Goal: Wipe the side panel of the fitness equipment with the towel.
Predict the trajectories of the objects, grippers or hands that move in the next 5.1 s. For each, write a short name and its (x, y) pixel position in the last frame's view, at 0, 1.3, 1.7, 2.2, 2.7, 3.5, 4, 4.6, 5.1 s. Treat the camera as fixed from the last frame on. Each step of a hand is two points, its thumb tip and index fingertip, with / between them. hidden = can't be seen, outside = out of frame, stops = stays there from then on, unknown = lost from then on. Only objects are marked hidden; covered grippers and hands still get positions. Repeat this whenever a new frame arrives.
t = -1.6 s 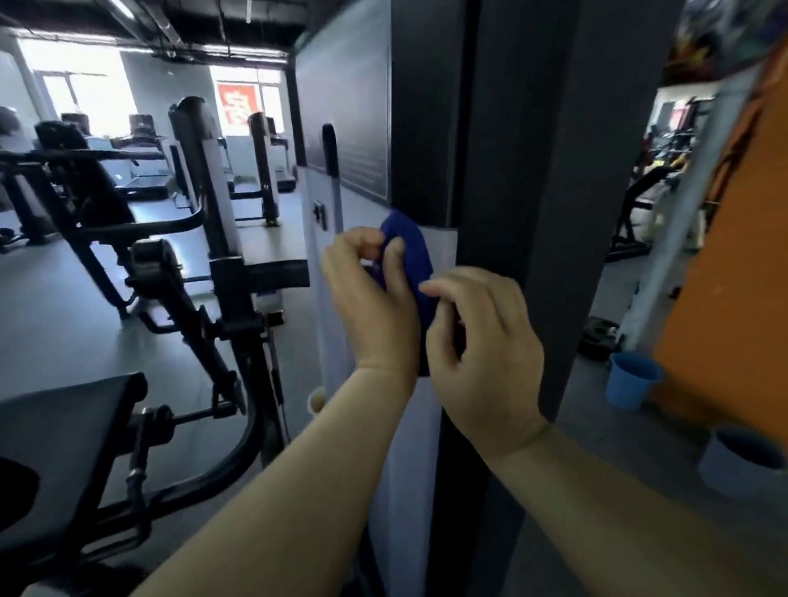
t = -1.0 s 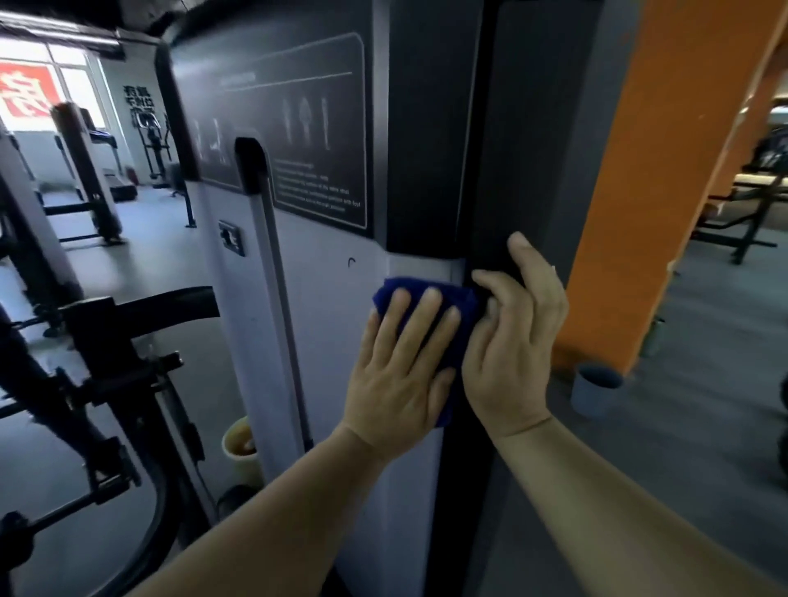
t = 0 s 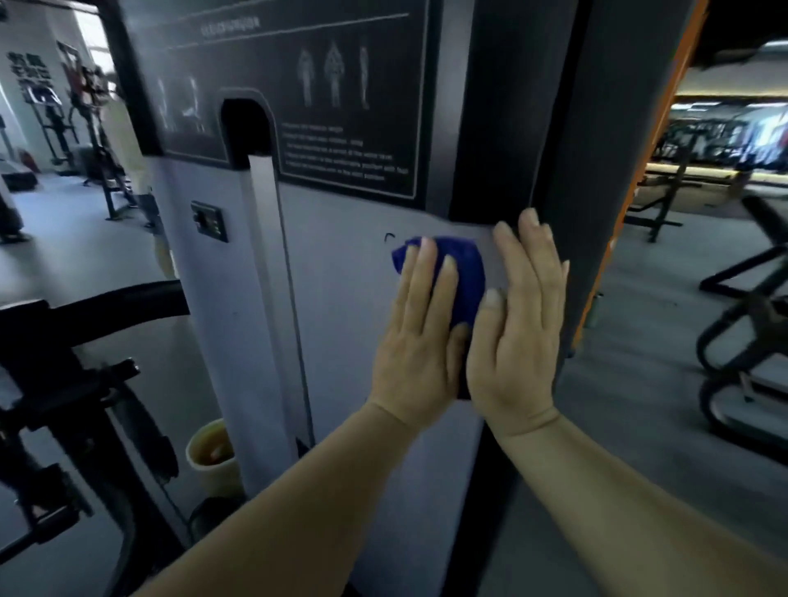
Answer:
blue towel: (447, 289) (367, 267) (368, 238) (320, 218) (334, 235) (387, 296) (447, 261) (454, 380) (448, 374)
left hand: (462, 310)/(443, 248) (377, 265)/(344, 219) (363, 211)/(313, 204) (295, 189)/(263, 193) (337, 221)/(292, 202) (418, 304)/(383, 249) (490, 291)/(467, 222) (494, 413)/(495, 364) (456, 365)/(408, 329)
right hand: (504, 286)/(513, 229) (457, 278)/(506, 233) (455, 281)/(501, 235) (454, 279)/(499, 232) (452, 277)/(494, 234) (505, 296)/(578, 237) (528, 316)/(578, 253) (519, 388)/(575, 329) (526, 423)/(524, 367)

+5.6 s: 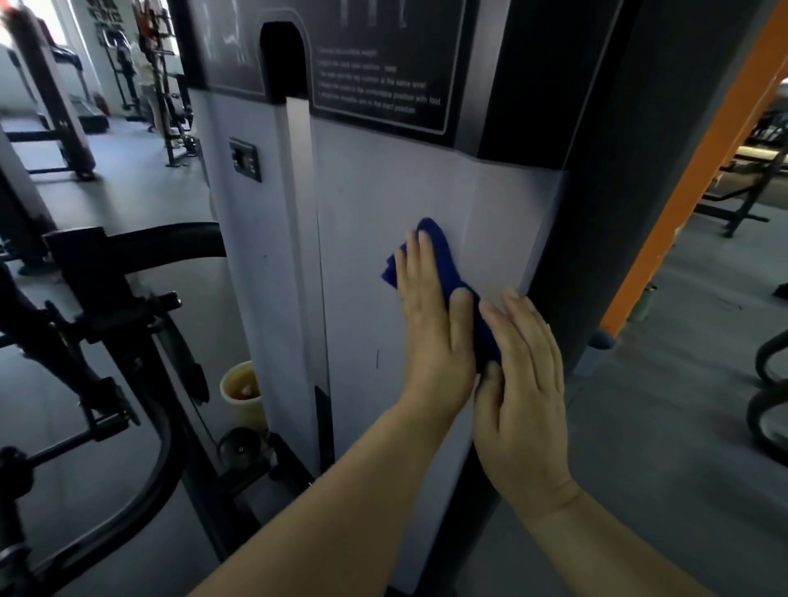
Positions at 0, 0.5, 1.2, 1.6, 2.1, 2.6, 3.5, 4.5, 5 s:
blue towel: (440, 283) (416, 365) (412, 344) (394, 376) (365, 354) (393, 366) (332, 230) (339, 255) (330, 302)
left hand: (455, 289)/(415, 244) (428, 371)/(404, 334) (426, 351)/(402, 308) (409, 372)/(380, 338) (374, 355)/(356, 314) (406, 400)/(417, 355) (341, 258)/(336, 212) (328, 226)/(342, 219) (327, 282)/(336, 268)
right hand: (496, 358)/(492, 301) (467, 373)/(459, 327) (464, 390)/(459, 338) (458, 392)/(455, 339) (441, 435)/(428, 381) (435, 407)/(457, 362) (381, 324)/(386, 276) (377, 272)/(365, 218) (372, 333)/(364, 277)

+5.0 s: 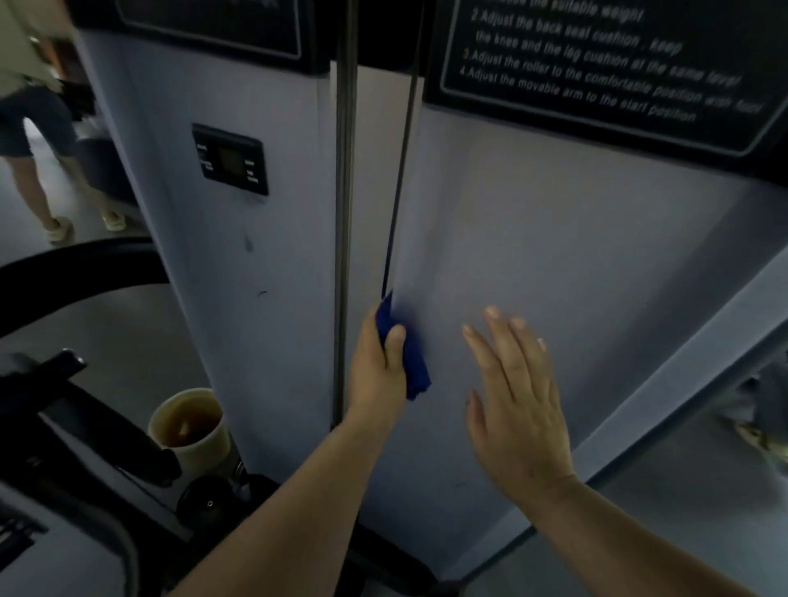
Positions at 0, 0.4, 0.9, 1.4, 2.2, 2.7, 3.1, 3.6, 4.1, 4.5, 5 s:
blue towel: (401, 347) (413, 318) (258, 148) (162, 67) (186, 155) (239, 256) (221, 273) (261, 336) (252, 278) (271, 237) (289, 237)
left hand: (395, 323)/(390, 299) (403, 281)/(409, 268) (305, 146)/(238, 85) (185, 90)/(133, 26) (211, 170)/(164, 136) (268, 265)/(222, 240) (248, 285)/(216, 247) (285, 370)/(272, 314) (299, 298)/(284, 252) (304, 262)/(316, 228) (325, 249)/(342, 223)
right hand: (487, 380)/(482, 320) (474, 302)/(462, 241) (405, 256)/(379, 187) (339, 141)/(325, 152) (331, 150)/(315, 187) (325, 209)/(309, 215) (324, 258)/(314, 265) (327, 262)/(313, 271) (330, 276)/(317, 276) (352, 295)/(327, 294) (326, 343)/(324, 331)

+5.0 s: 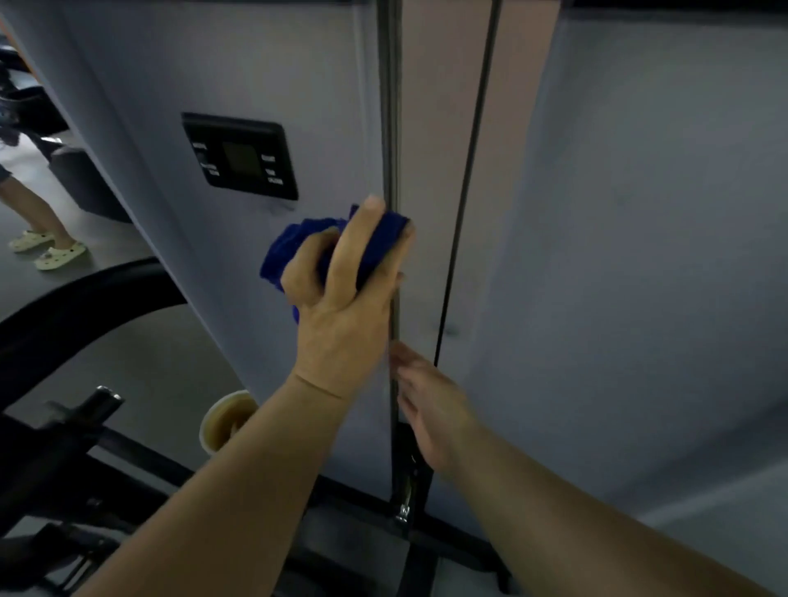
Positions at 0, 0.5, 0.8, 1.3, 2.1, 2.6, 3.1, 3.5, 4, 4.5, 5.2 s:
blue towel: (332, 252) (327, 317) (270, 299) (257, 300) (160, 279) (236, 336) (340, 368) (359, 374) (296, 343) (360, 356) (468, 371)
left hand: (379, 259)/(400, 224) (367, 345)/(406, 329) (289, 309)/(272, 285) (302, 315)/(267, 264) (172, 288)/(145, 265) (240, 328)/(201, 325) (319, 356)/(286, 357) (324, 354)/(326, 369) (313, 329)/(272, 334) (368, 386)/(359, 337) (486, 395)/(452, 344)
right hand: (388, 366)/(380, 348) (406, 407)/(393, 396) (395, 316)/(388, 299) (394, 310)/(369, 316) (392, 312)/(369, 323) (389, 315)/(368, 323) (389, 318)/(379, 308) (401, 323)/(392, 316) (405, 340)/(397, 324) (481, 438)/(455, 431) (657, 457)/(623, 446)

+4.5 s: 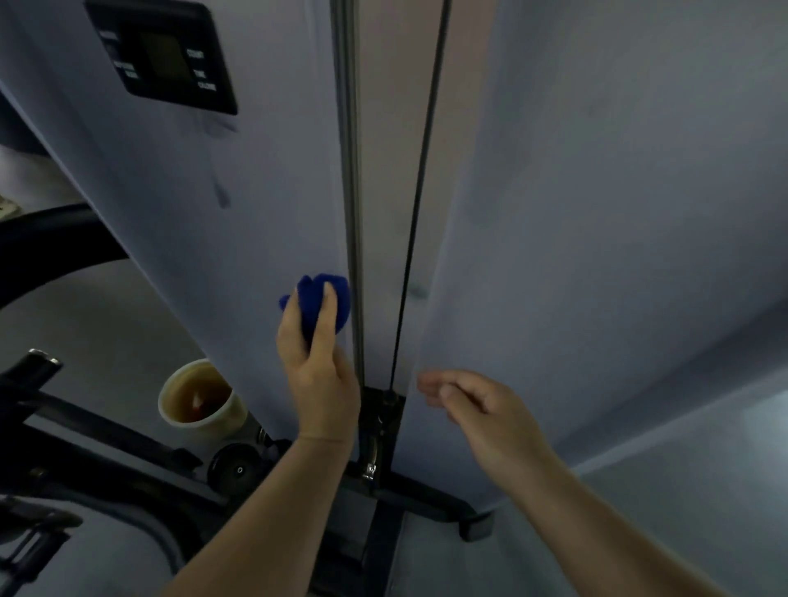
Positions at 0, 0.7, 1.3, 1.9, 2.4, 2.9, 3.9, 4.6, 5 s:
blue towel: (319, 305) (430, 317) (556, 363) (592, 432) (625, 419) (587, 420) (617, 429) (599, 434) (564, 458)
left hand: (328, 337)/(317, 284) (448, 342)/(414, 288) (576, 410)/(622, 351) (601, 470)/(651, 426) (635, 470)/(694, 413) (600, 457)/(659, 436) (637, 441)/(674, 429) (608, 439)/(662, 435) (571, 462)/(563, 449)
right hand: (442, 386)/(416, 379) (609, 395)/(578, 386) (697, 430)/(708, 413) (719, 439)/(732, 424) (716, 436)/(719, 421) (687, 430)/(713, 416) (660, 431)/(708, 412) (647, 434)/(710, 414) (649, 440)/(688, 423)

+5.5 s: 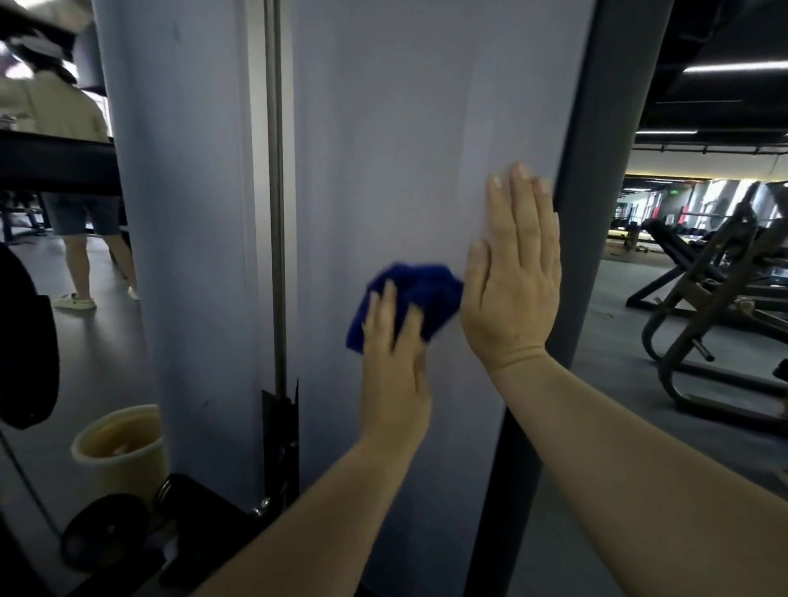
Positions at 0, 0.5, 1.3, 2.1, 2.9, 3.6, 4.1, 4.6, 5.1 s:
blue towel: (405, 304) (431, 302) (412, 253) (364, 335) (340, 350) (313, 430) (307, 418) (387, 462) (438, 526)
left hand: (424, 339)/(418, 292) (436, 334)/(431, 305) (437, 277)/(426, 218) (386, 345)/(358, 310) (353, 353)/(318, 336) (309, 409)/(286, 407) (322, 418)/(293, 419) (423, 484)/(378, 452) (447, 565)/(449, 513)
right hand: (489, 234)/(508, 180) (489, 241)/(505, 186) (485, 243)/(504, 184) (441, 344)/(461, 292) (440, 344)/(464, 292) (428, 441)/(446, 384) (422, 437)/(446, 382) (454, 516)/(462, 470) (482, 537)/(504, 480)

